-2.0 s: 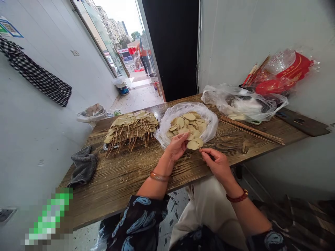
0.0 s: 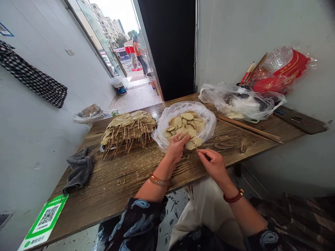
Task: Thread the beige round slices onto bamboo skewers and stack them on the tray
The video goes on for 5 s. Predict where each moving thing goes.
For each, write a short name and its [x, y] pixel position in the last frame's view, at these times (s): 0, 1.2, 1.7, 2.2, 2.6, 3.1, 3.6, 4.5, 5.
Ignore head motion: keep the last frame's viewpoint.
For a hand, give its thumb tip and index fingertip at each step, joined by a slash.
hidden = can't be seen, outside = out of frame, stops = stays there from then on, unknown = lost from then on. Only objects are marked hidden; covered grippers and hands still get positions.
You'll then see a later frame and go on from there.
bamboo skewer with beige slices: [194, 143] [202, 139] [202, 140] [201, 141] [192, 149] [191, 151] stops
left hand: [192, 136]/[192, 135] [177, 129]/[178, 129] [181, 140]/[181, 137] [174, 130]/[173, 131] stops
right hand: [200, 153]/[196, 154] [207, 151]/[204, 147] [207, 151]/[204, 147] [206, 152]/[202, 148] [201, 157]/[196, 157] [199, 158]/[195, 159] stops

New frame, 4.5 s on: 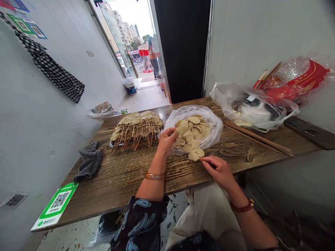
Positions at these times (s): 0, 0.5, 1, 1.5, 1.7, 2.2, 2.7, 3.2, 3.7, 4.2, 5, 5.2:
bamboo skewer with beige slices: [195, 153] [194, 154] [194, 154] [195, 153] [195, 153] [196, 151] [197, 152] [193, 151] [194, 151] [195, 149] [192, 146] [192, 146]
beige round slice: [179, 131] [178, 132] [180, 132] [181, 131] [181, 131] [184, 133] [185, 136] [182, 135] [184, 137] stops
left hand: [180, 133]/[179, 131] [180, 133]/[178, 132] [181, 134]/[179, 133] [182, 134]/[180, 133] [182, 134]/[180, 133] [188, 137]/[185, 135] [185, 133]/[188, 134] [187, 135]/[187, 132] [190, 137]/[189, 137] [182, 130]/[187, 132] [187, 133]/[187, 131] [186, 133]/[187, 131]

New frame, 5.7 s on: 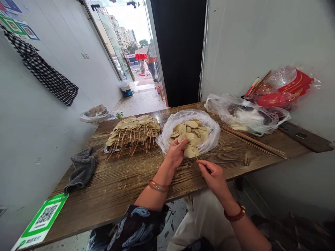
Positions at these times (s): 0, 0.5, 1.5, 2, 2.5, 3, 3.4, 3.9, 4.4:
bamboo skewer with beige slices: [192, 151] [191, 150] [199, 147] [194, 147] [195, 147] [197, 146] [198, 146] [195, 147] [191, 149]
left hand: [189, 139]/[189, 137] [190, 140]/[189, 138] [190, 138]/[196, 141] [193, 142]/[192, 140] [192, 142]/[192, 141] [195, 144]/[193, 146] [197, 145]/[194, 145] [190, 140]/[191, 137] [188, 139]/[187, 135]
right hand: [200, 165]/[196, 162] [199, 165]/[195, 163] [205, 161]/[201, 159] [199, 159]/[197, 159] [201, 160]/[197, 159] [202, 159]/[199, 159] [203, 159]/[200, 158] [200, 161]/[197, 160] [198, 162]/[194, 163]

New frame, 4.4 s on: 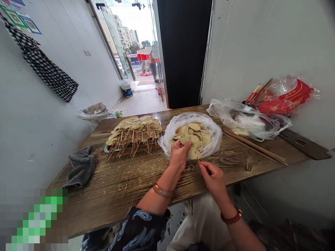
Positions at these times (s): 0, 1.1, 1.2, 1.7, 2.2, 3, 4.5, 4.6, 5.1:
bamboo skewer with beige slices: [195, 151] [210, 147] [210, 148] [206, 149] [204, 151] [198, 162] stops
left hand: [193, 142]/[191, 138] [178, 136]/[178, 136] [180, 138]/[181, 137] [192, 148]/[197, 145] [183, 137]/[180, 138] stops
right hand: [201, 165]/[197, 166] [217, 162]/[213, 159] [218, 162]/[214, 159] [215, 163]/[211, 161] [214, 165]/[210, 163] [213, 173]/[207, 172] stops

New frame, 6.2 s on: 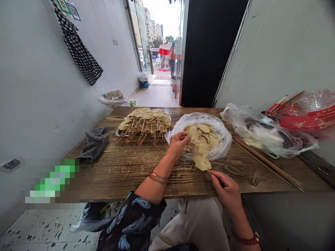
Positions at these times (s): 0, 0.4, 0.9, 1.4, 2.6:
beige round slice: [191, 137] [191, 138] [195, 142] [195, 145] [195, 147]
left hand: [193, 137]/[190, 136] [194, 140]/[190, 136] [196, 140]/[195, 143] [196, 141]/[197, 140] [196, 141]/[197, 145]

